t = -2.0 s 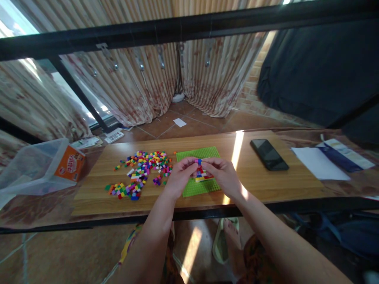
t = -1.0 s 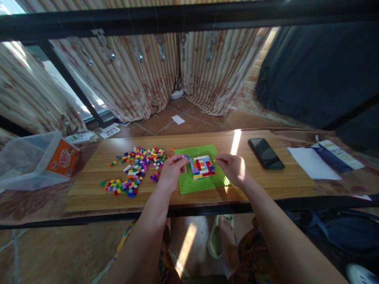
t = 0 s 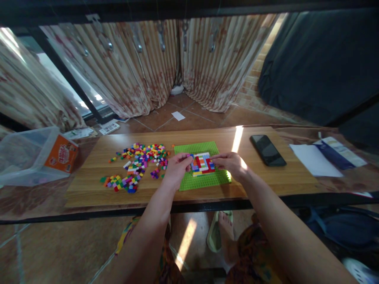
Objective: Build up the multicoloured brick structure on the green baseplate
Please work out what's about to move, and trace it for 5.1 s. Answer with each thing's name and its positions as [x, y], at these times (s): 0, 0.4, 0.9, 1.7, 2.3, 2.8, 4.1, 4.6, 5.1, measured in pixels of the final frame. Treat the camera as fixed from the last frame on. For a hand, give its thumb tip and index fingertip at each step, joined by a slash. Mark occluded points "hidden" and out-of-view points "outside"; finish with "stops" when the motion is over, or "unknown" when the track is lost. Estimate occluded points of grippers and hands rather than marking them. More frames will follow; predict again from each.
small blue brick: [192, 156] [197, 157] [205, 158] [219, 163] [211, 166] hidden hidden hidden hidden
small pink brick: [190, 156] [195, 157] [200, 158] [192, 159] [195, 160] [195, 162] [200, 171] [200, 170] [205, 171]
left hand: [195, 158]/[193, 159] [199, 161]/[197, 161] [205, 160]/[202, 160] [196, 157]/[194, 159] [197, 160]/[196, 162] [195, 163]/[197, 162] [203, 167]/[202, 174] [196, 171]/[197, 174] [203, 171]/[197, 173]
right hand: [211, 161]/[210, 160] [209, 162]/[209, 161] [209, 157]/[206, 158] [219, 163]/[218, 166] [213, 168]/[210, 169] [209, 166]/[213, 167] [202, 172]/[198, 173] [205, 171]/[204, 174] [204, 170]/[207, 170]

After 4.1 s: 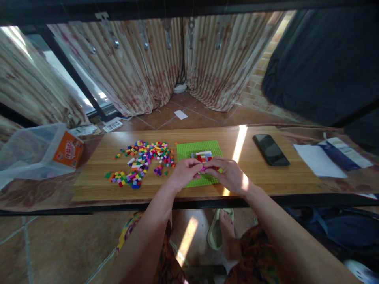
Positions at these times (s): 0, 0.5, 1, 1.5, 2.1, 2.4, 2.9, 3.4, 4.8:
left hand: [206, 165]/[205, 171] [199, 169]/[199, 171] [206, 168]/[199, 171] [198, 166]/[196, 168] [164, 176]/[168, 175] [173, 168]/[174, 170] [203, 166]/[202, 168] [179, 158]/[182, 161] [185, 155]/[187, 154]
right hand: [205, 169]/[201, 171] [208, 169]/[207, 171] [206, 168]/[210, 167] [208, 166]/[211, 166] [225, 152]/[225, 154] [226, 153]/[225, 155] [203, 168]/[198, 164] [199, 164]/[194, 163] [218, 165]/[216, 167]

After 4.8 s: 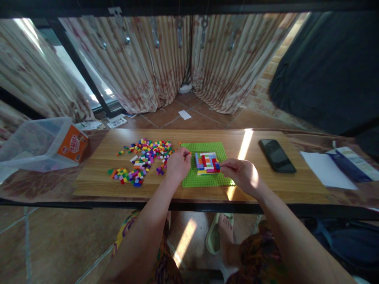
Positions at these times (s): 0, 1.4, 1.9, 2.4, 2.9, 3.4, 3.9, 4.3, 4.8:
small black brick: hidden hidden [174, 162] [182, 158] [220, 146] [212, 155] [205, 157] [199, 158] [199, 157]
small white brick: hidden hidden [162, 151] [181, 155] [187, 156] [196, 159] hidden hidden hidden
left hand: [188, 155]/[190, 155] [158, 156]/[163, 152] [163, 153]/[165, 153] [184, 156]/[183, 156] [189, 153]/[186, 155] [196, 162]/[199, 161] [195, 163]/[201, 157] stops
right hand: [222, 168]/[219, 170] [175, 169]/[171, 169] [175, 164]/[172, 165] [182, 156]/[182, 159] [220, 146]/[219, 144] [212, 156]/[211, 156] unknown

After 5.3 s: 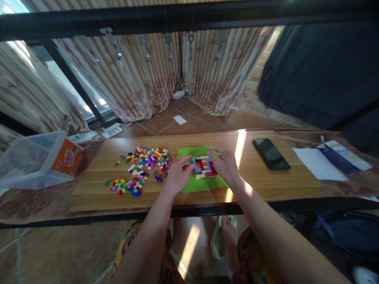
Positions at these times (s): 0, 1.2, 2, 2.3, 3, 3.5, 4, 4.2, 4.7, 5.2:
left hand: [195, 167]/[194, 157] [205, 165]/[205, 159] [203, 168]/[204, 162] [201, 168]/[203, 164] [196, 166]/[197, 159] [196, 167]/[197, 160] [197, 168]/[198, 160] [196, 167]/[198, 160] [173, 162]/[176, 157] [156, 167]/[160, 165]
right hand: [208, 152]/[206, 151] [225, 168]/[224, 165] [216, 175]/[215, 176] [216, 174]/[216, 177] [220, 176]/[218, 180] [216, 173]/[215, 174] [214, 169]/[216, 169] [213, 169]/[217, 169] [218, 166]/[221, 167] [217, 166]/[219, 166]

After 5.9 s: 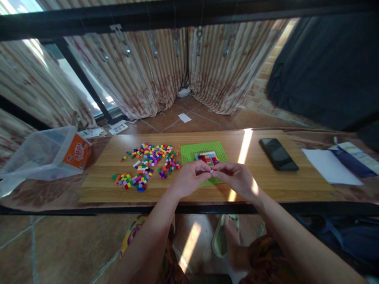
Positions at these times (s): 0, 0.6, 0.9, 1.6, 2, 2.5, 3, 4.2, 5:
left hand: [213, 176]/[212, 175] [206, 169]/[207, 170] [202, 169]/[206, 170] [206, 170]/[208, 165] [207, 170]/[208, 170] [207, 169]/[208, 171] [208, 169]/[208, 174] [208, 172]/[212, 173] [193, 168]/[197, 152]
right hand: [212, 173]/[211, 172] [231, 160]/[229, 158] [226, 165]/[226, 163] [222, 167]/[222, 167] [220, 168]/[222, 167] [221, 167]/[222, 166] [220, 167]/[223, 166] [219, 167]/[222, 169] [212, 172]/[215, 154]

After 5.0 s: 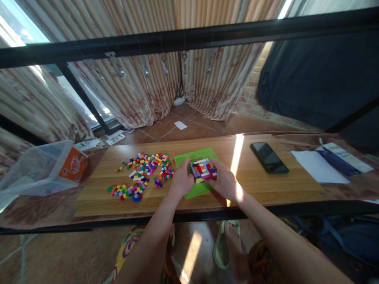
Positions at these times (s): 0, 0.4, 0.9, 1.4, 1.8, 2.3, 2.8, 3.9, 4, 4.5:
green baseplate with multicoloured brick structure: [202, 171] [208, 172] [212, 173] [210, 175] [210, 175] [210, 175] [211, 175] [208, 177] stops
left hand: [188, 176]/[191, 160] [200, 179]/[202, 170] [209, 190]/[208, 175] [167, 166]/[170, 161] [170, 166]/[173, 160] [196, 172]/[195, 164] [212, 183]/[203, 158] [198, 185]/[199, 160] [188, 176]/[192, 156] [173, 156]/[176, 156]
right hand: [207, 179]/[208, 161] [223, 166]/[223, 159] [227, 166]/[221, 162] [178, 191]/[174, 191] [172, 192]/[172, 195] [212, 156]/[211, 158] [208, 159]/[207, 162] [205, 161]/[205, 163] stops

